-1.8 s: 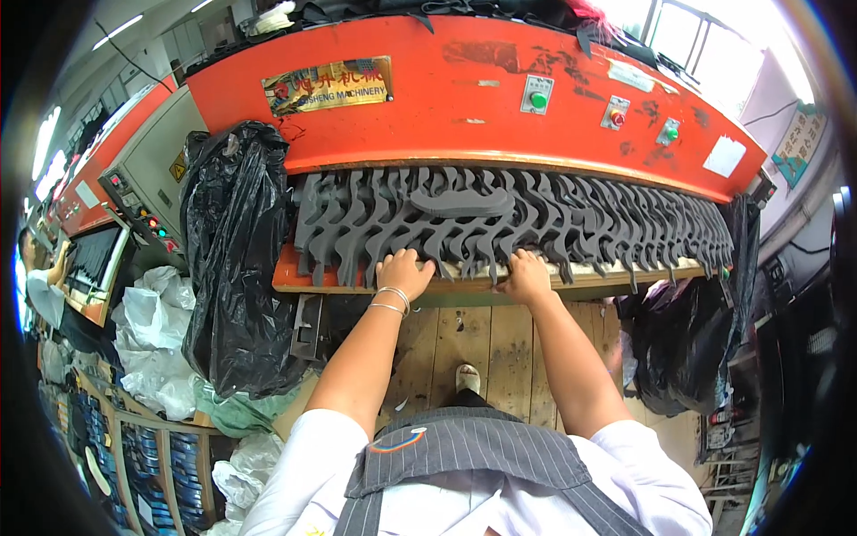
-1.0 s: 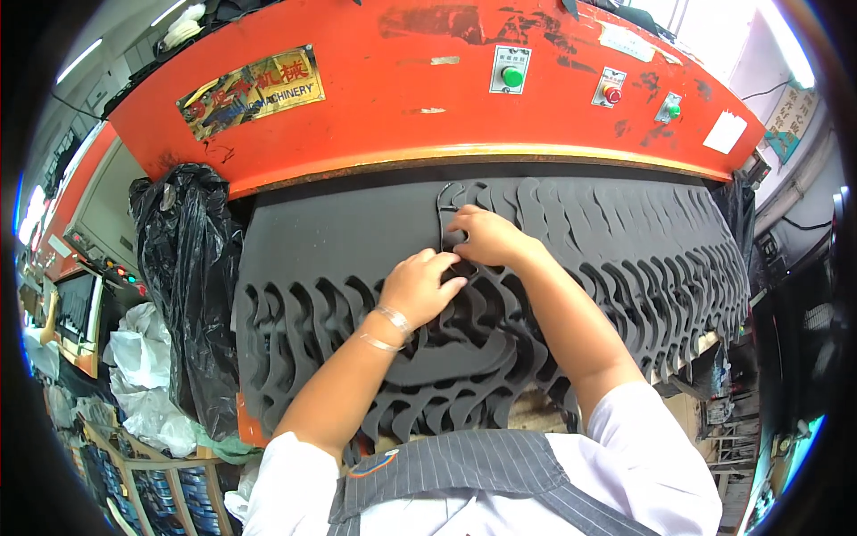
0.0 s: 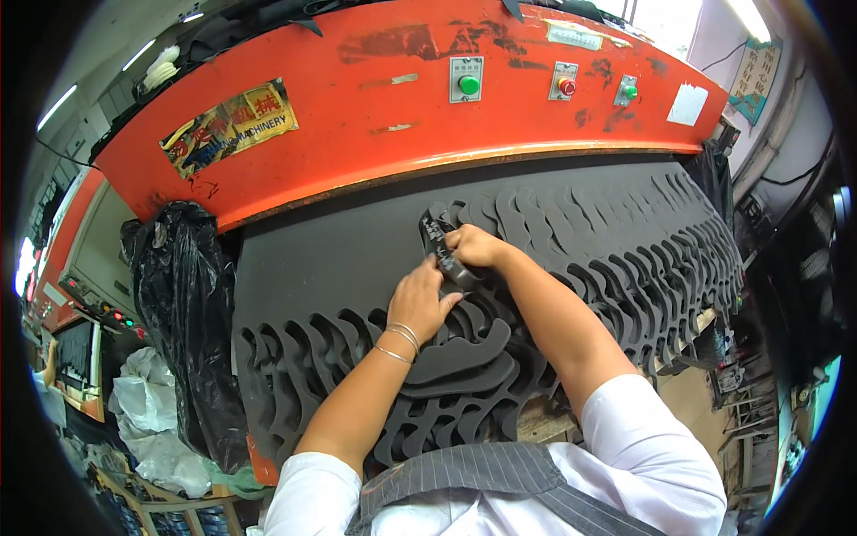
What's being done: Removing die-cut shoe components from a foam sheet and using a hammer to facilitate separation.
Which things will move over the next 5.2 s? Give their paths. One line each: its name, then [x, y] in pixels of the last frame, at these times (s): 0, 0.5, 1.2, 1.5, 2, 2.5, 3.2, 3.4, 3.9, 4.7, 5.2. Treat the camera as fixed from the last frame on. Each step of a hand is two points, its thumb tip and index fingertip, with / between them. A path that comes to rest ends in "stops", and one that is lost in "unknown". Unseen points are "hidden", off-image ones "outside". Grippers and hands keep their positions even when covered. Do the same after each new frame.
large gray die-cut foam sheet: [493, 301] [493, 301] [493, 301] [506, 281] [505, 300] [505, 300] [505, 300] [505, 300] [505, 300] [505, 275] [487, 257]
orange sliding press tray with cutting board: [542, 418] [542, 418] [542, 418] [542, 418] [542, 418] [542, 418] [542, 418] [542, 418] [542, 418] [531, 392] [500, 406]
curved metal cutting die: [445, 249] [411, 239] [401, 248] [404, 250] hidden hidden hidden hidden hidden [399, 217] [399, 217]
left hand: [459, 296]/[438, 273] [387, 261]/[379, 248] [400, 266]/[384, 238] [402, 264]/[389, 234] [527, 160]/[522, 165] [458, 275]/[451, 283] [421, 474]/[408, 457] [419, 468]/[411, 430] [410, 450]/[399, 421] [404, 442]/[394, 418] [387, 431]/[387, 419]
right hand: [447, 258]/[446, 258] [418, 267]/[418, 257] [428, 302]/[419, 265] [433, 297]/[424, 263] [676, 118]/[679, 122] [655, 169]/[653, 162] outside outside unknown

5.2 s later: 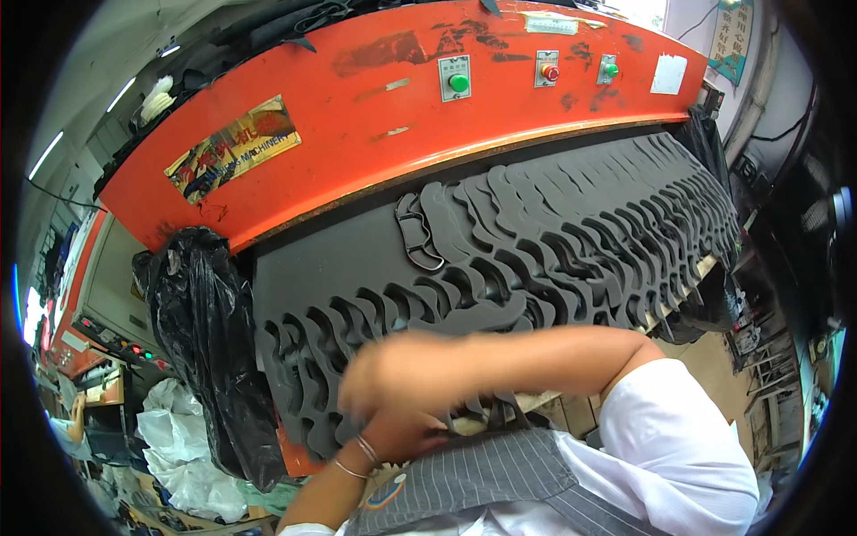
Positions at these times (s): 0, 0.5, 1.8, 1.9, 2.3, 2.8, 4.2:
large gray die-cut foam sheet: [502, 268] [486, 320] [486, 320] [493, 313] [528, 343] [528, 343] [504, 314]
orange sliding press tray with cutting board: [529, 405] [542, 391] [542, 391] [542, 391] [542, 391] [542, 391] [507, 418]
curved metal cutting die: [418, 233] [427, 264] [401, 290] [401, 290] [415, 305] hidden hidden
left hand: [440, 437]/[438, 428] [443, 307]/[436, 304] [400, 321]/[383, 295] [399, 322]/[383, 296] [399, 274]/[395, 267] [513, 216]/[498, 231] [443, 416]/[427, 401]
right hand: [375, 416]/[352, 408] [441, 291]/[439, 283] [427, 342]/[411, 315] [427, 342]/[411, 316] [521, 228]/[534, 189] [663, 135]/[659, 126] [466, 405]/[463, 384]

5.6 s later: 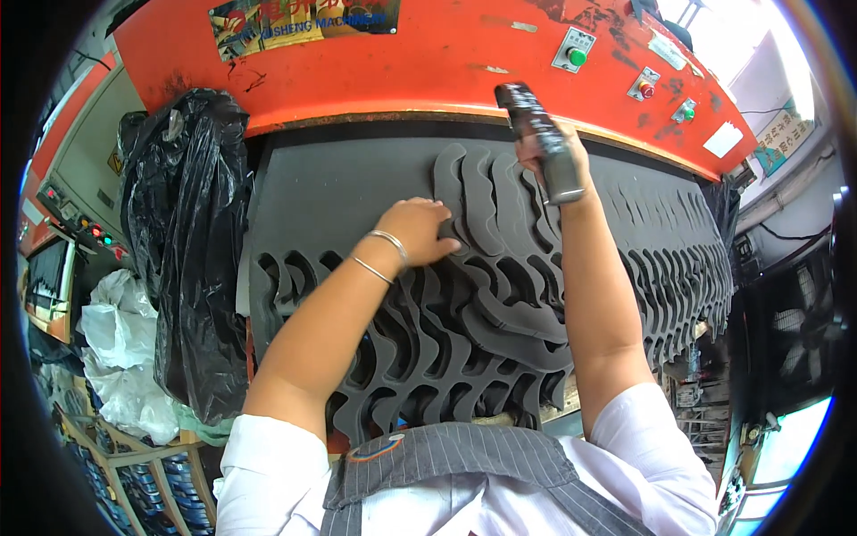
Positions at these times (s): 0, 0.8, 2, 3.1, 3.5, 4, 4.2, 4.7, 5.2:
large gray die-cut foam sheet: [509, 275] [509, 275] [509, 275] [526, 275] [527, 282] [497, 274] stops
orange sliding press tray with cutting board: [569, 399] [569, 399] [569, 399] [550, 401] [527, 373] [510, 424] stops
curved metal cutting die: [540, 141] [408, 186] hidden hidden hidden [406, 189] [407, 193] [470, 165] [378, 181]
left hand: [453, 241]/[441, 216] [395, 221]/[380, 187] [650, 156]/[628, 163] [470, 405]/[446, 379] [447, 379]/[434, 359] [437, 326]/[426, 316] [423, 254]/[415, 246] [425, 242]/[404, 226] [357, 191]/[353, 174]
right hand: [530, 131]/[520, 135] [417, 270]/[413, 221] [736, 153]/[727, 154] [475, 385]/[484, 369] [459, 369]/[478, 343] [462, 304]/[454, 290] [420, 224]/[417, 203] [460, 157]/[446, 160] [367, 211]/[368, 192]

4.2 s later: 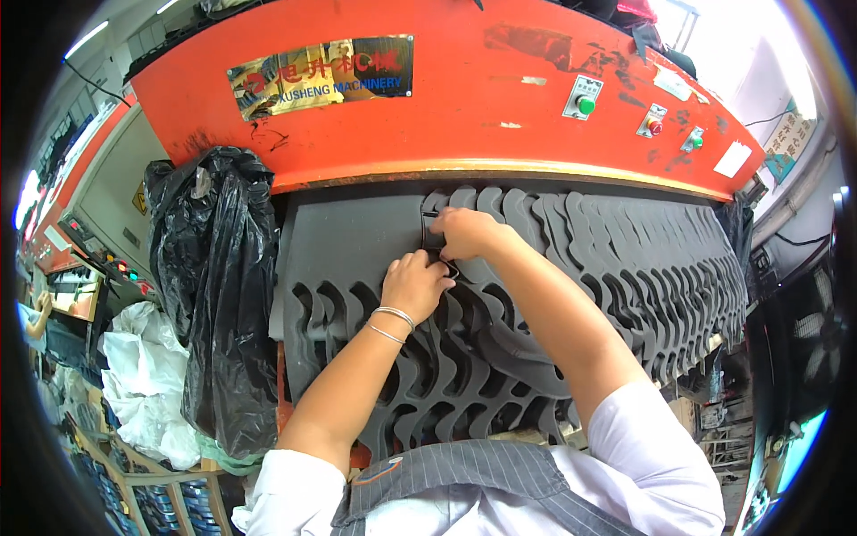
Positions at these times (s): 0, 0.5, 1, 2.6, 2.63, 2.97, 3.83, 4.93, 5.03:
large gray die-cut foam sheet: [502, 301] [502, 301] [502, 301] [502, 301] [502, 301] [502, 301] [528, 335] [503, 277] [503, 277]
orange sliding press tray with cutting board: [536, 437] [536, 437] [536, 437] [536, 437] [536, 437] [536, 437] [531, 434] [516, 431] [516, 431]
curved metal cutting die: [434, 230] [487, 204] [408, 220] [402, 238] [402, 238] [402, 238] [402, 238] [402, 238] [396, 210]
left hand: [449, 283]/[442, 277] [450, 273]/[431, 260] [390, 229]/[385, 214] [628, 197]/[618, 200] [656, 195]/[645, 199] [630, 206]/[616, 215] [495, 443]/[472, 417] [383, 284]/[383, 275] [371, 245]/[371, 229]
right hand: [446, 257]/[443, 239] [478, 197]/[467, 200] [399, 247]/[399, 230] [725, 153]/[724, 159] [736, 155]/[733, 168] [734, 165]/[728, 169] [509, 453]/[512, 416] [427, 289]/[434, 285] [397, 244]/[401, 242]

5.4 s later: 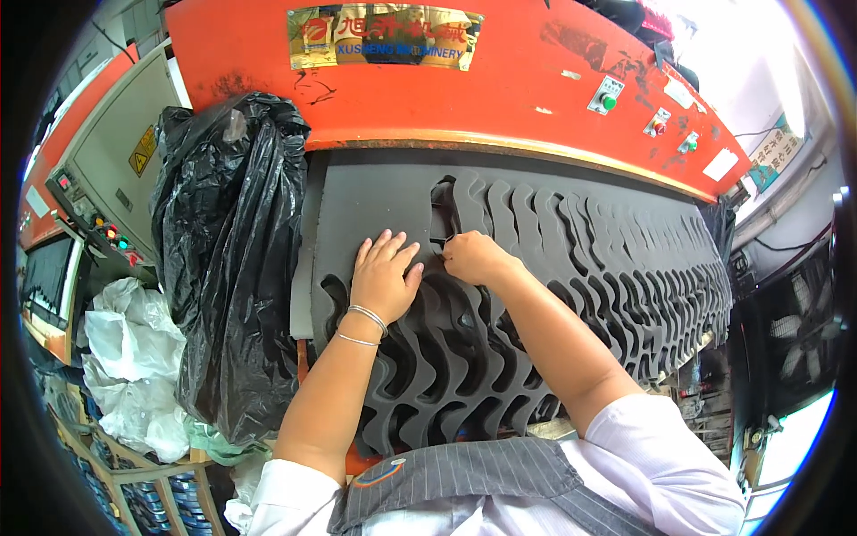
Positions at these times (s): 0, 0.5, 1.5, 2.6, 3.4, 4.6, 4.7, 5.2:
large gray die-cut foam sheet: [529, 281] [525, 286] [561, 357] stops
curved metal cutting die: [443, 218] [446, 213] [679, 300] [661, 297] [647, 309] [697, 396] [698, 402] [729, 398]
stack of curved gray foam cutouts: [570, 348] [570, 348] [570, 348] [557, 335] [582, 339] [716, 382] [719, 387] [742, 330]
left hand: [417, 267]/[414, 245] [347, 227]/[314, 244] [352, 200]/[337, 170] [554, 321]/[567, 312] [597, 360]/[597, 301] [715, 412]/[716, 403] [720, 410]/[718, 405] [744, 335]/[741, 332]
right hand: [453, 261]/[454, 261] [444, 270]/[450, 263] [703, 358]/[695, 330] [684, 329]/[674, 303] [665, 324]/[659, 322] [694, 422]/[685, 425] [697, 419]/[688, 420] [727, 397]/[727, 393]

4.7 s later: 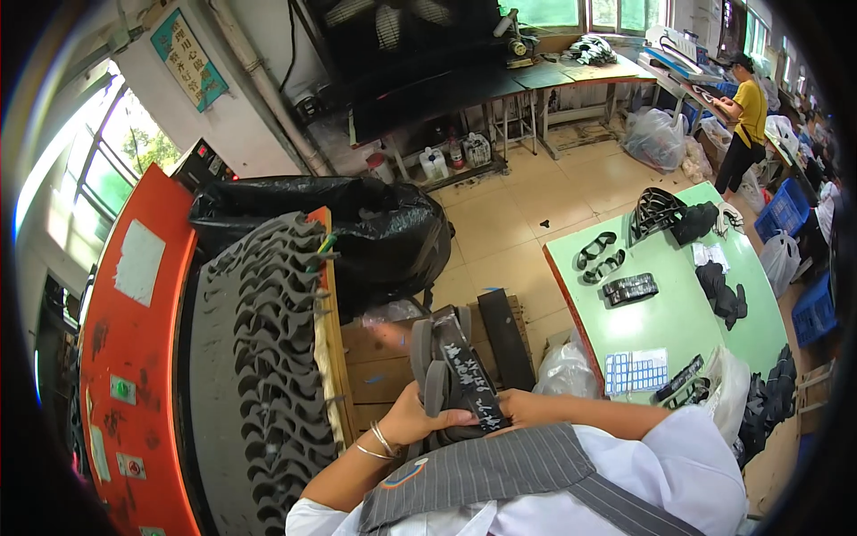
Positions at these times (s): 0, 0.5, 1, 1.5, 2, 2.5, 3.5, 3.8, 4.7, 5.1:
curved metal cutting die: [466, 373] [465, 229] [459, 190] [509, 204] [648, 469] outside outside outside outside outside
stack of curved gray foam cutouts: [428, 368] [349, 200] [269, 203] hidden hidden hidden hidden hidden hidden hidden
left hand: [468, 417]/[464, 383] [353, 214]/[354, 209] [284, 188]/[282, 190] [500, 177]/[506, 184] [545, 281]/[539, 282] [557, 344]/[546, 334] [651, 492]/[653, 490] outside outside outside
right hand: [484, 442]/[490, 425] [460, 287]/[455, 281] [446, 209]/[447, 217] [485, 208]/[483, 213] [624, 471]/[622, 463] outside outside outside outside outside

